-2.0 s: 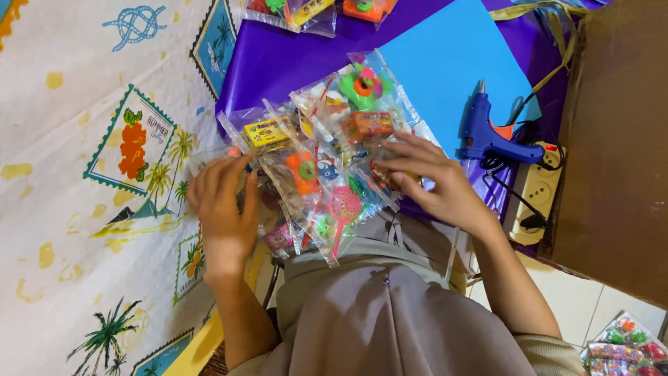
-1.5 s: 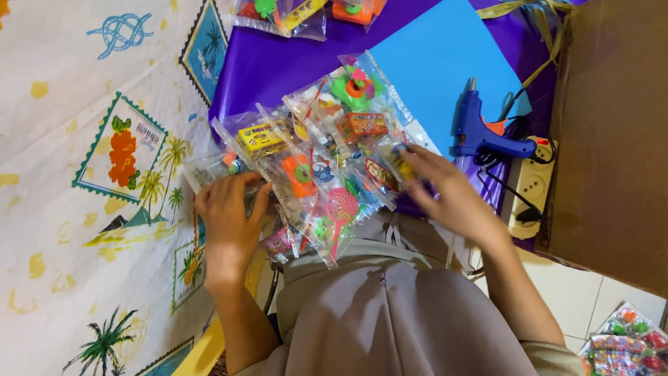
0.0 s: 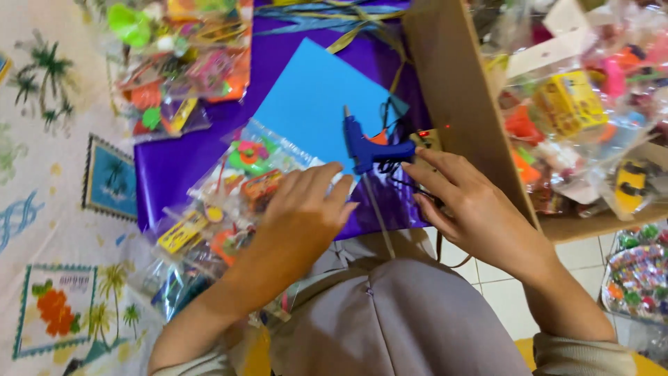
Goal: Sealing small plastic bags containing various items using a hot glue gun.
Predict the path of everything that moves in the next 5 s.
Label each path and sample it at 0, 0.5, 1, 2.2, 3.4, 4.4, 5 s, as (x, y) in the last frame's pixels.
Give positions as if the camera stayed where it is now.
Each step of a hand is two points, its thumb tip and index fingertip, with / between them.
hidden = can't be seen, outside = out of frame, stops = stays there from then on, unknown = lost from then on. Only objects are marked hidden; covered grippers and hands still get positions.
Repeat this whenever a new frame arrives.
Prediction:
bag with green box: hidden (559, 9) (559, 9) hidden (534, 53) outside outside
bag with green box: hidden (486, 4) (486, 4) (478, 22) outside stops
left hand: (337, 204)/(324, 174) (500, 130)/(495, 94) (466, 125)/(469, 101) (457, 134)/(462, 112) (452, 132)/(461, 109) (442, 137)/(455, 111) (447, 125)/(456, 104)
right hand: (426, 184)/(413, 156) (555, 87)/(546, 60) (463, 56)/(462, 40) (487, 55)/(498, 14) (581, 68)/(575, 65) (547, 110)/(513, 100) (627, 30)/(609, 19)

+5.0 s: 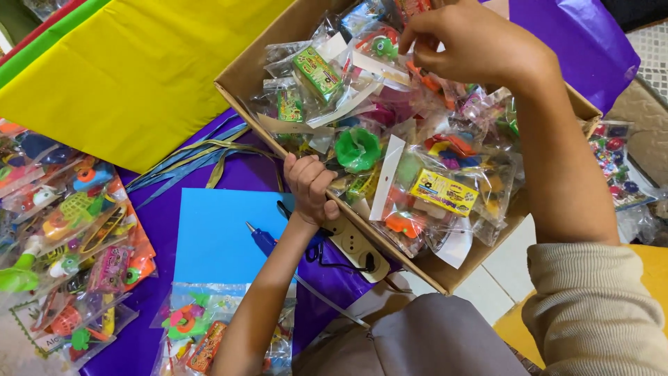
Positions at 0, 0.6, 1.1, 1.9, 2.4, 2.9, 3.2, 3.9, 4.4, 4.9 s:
bag with blue toy camera: (468, 147) (468, 147) (468, 147) (468, 147) (473, 147) (507, 137) (468, 155) (301, 359) outside outside
bag with yellow box: (443, 193) (443, 193) (443, 193) (441, 137) (418, 88) (418, 88) (418, 88) hidden hidden hidden
bag with pink toy strainer: (468, 70) (467, 68) (357, 81) (357, 66) (357, 66) (357, 66) hidden hidden hidden hidden
left hand: (333, 202)/(335, 173) (336, 203)/(338, 176) (335, 204)/(338, 175) (335, 202)/(338, 173) (338, 200)/(339, 170) (344, 183)/(339, 157) (341, 207)/(320, 180) (288, 371)/(270, 354) outside outside
right hand: (427, 57)/(410, 50) (481, 46)/(503, 53) (415, 54)/(395, 57) (463, 194)/(435, 167) (498, 129)/(506, 109) (505, 143)/(535, 96) (483, 184)/(496, 172) (320, 337)/(317, 334) (291, 361)/(285, 367) (275, 257)/(239, 255)

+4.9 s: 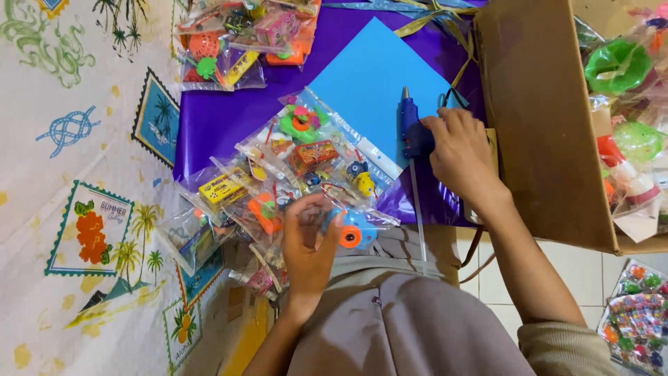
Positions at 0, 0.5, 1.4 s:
blue hot glue gun: (414, 134) (435, 117) (445, 126)
bag with blue toy camera: (353, 230) (337, 223) (329, 218)
left hand: (344, 218)/(323, 195) (328, 212)/(306, 192) (321, 210)/(300, 192)
right hand: (441, 146)/(428, 118) (441, 146)/(435, 110) (433, 170)/(418, 136)

